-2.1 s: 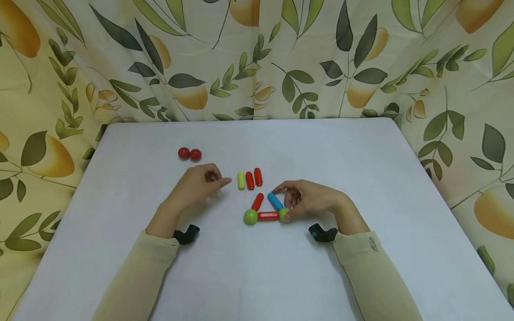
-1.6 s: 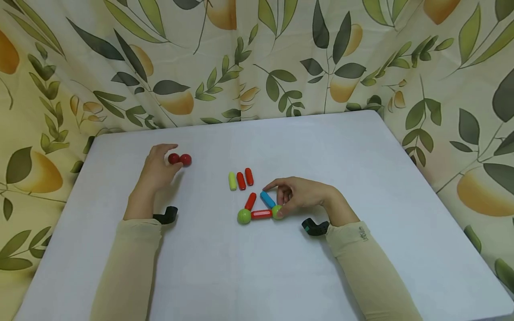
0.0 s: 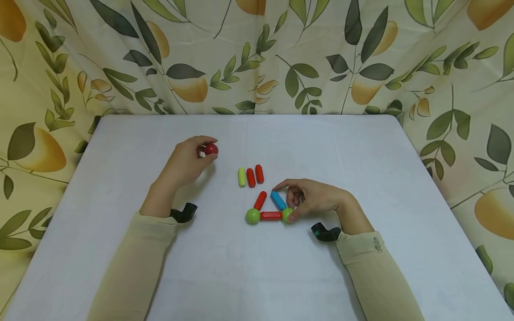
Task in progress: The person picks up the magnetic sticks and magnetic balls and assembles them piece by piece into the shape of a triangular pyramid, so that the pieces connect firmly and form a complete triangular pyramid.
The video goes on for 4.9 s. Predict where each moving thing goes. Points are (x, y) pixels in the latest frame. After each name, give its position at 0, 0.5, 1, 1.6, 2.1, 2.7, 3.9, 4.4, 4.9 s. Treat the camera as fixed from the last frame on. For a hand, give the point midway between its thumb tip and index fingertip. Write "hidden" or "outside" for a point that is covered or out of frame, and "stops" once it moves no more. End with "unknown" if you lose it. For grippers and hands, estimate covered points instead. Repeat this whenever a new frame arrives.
red magnetic ball: (211, 150) (245, 170) (265, 182) (269, 186) (269, 188) (272, 189) stops
left hand: (225, 149) (260, 171) (278, 184) (281, 187) (282, 191) (284, 190) (282, 192) (277, 188) (266, 177)

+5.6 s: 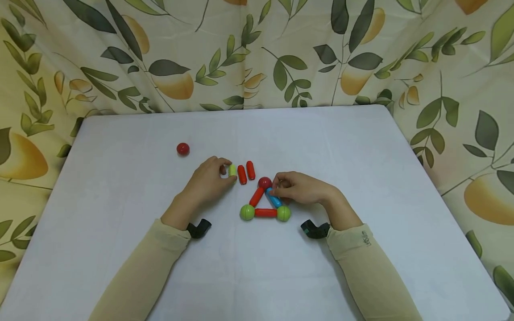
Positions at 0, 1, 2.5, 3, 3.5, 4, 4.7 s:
yellow-green magnetic stick: (232, 171) (233, 165) (267, 181) stops
left hand: (242, 172) (244, 164) (279, 184) (279, 185) (279, 186) (277, 184) (262, 174)

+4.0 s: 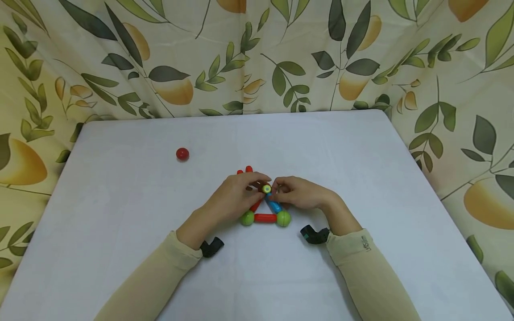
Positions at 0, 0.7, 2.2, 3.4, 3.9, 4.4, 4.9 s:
red magnetic stick: (240, 173) (241, 177) (240, 176) (255, 188) (255, 198) (256, 202) (258, 202)
left hand: (276, 189) (261, 178) (251, 176) (266, 192) (267, 200) (268, 207) (269, 206)

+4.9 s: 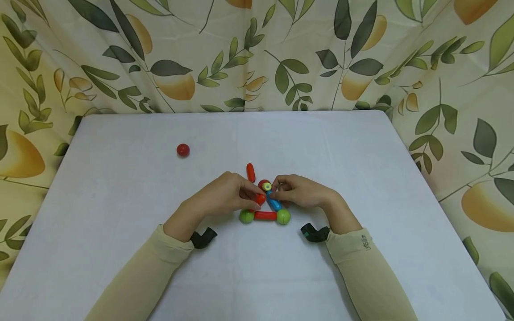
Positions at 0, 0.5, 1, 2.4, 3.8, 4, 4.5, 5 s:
red magnetic stick: (251, 172) (251, 172) (251, 172) (248, 175) (259, 170) (263, 173) (267, 173) (279, 168)
left hand: (271, 204) (271, 206) (269, 205) (260, 183) (262, 174) (266, 175) (267, 178) (265, 197)
right hand: (281, 196) (281, 196) (282, 197) (282, 197) (281, 174) (277, 174) (278, 175) (287, 169)

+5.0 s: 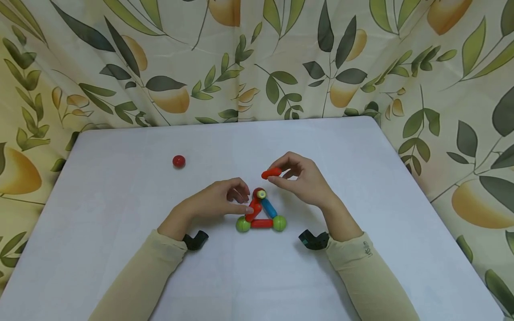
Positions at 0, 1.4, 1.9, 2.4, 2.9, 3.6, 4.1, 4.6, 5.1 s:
red magnetic stick: (271, 173) (272, 207) stops
left hand: (259, 203) (255, 219) stops
right hand: (279, 174) (280, 208) (278, 211) (281, 208) (279, 207) (273, 198) (272, 201) (275, 201) (277, 204)

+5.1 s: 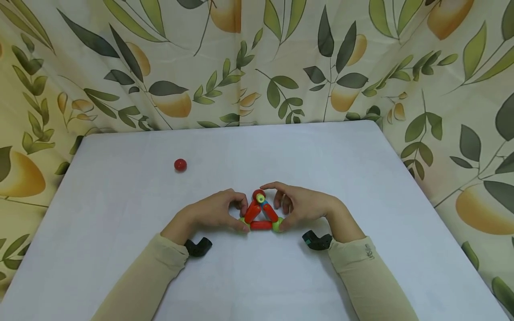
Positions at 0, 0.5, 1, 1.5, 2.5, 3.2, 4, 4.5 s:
red magnetic ball: (259, 195) (254, 180) (250, 169) (249, 169) (249, 169) (249, 169) hidden hidden
red magnetic ball: (180, 165) (180, 165) (180, 165) (181, 164) (184, 164) (208, 163) (246, 168) (251, 171)
yellow-green magnetic stick: (260, 199) (256, 181) (252, 169) (252, 169) (252, 169) (252, 169) (252, 169) hidden
red magnetic stick: (252, 213) (248, 194) (244, 182) (243, 183) (243, 183) (243, 183) (243, 183) hidden
red magnetic stick: (270, 212) (264, 194) (260, 181) stops
green magnetic ball: (243, 223) (238, 205) (235, 192) stops
green magnetic ball: (278, 225) (273, 207) (267, 193) stops
red magnetic stick: (260, 226) (256, 207) (252, 194) stops
blue magnetic stick: (264, 204) (259, 188) (255, 176) (255, 179) (255, 179) (255, 179) (255, 179) hidden
left hand: (256, 221) (252, 202) (247, 188) (215, 160) (198, 162) (223, 161) (258, 166) (265, 172)
right hand: (278, 208) (276, 194) (274, 187) stops

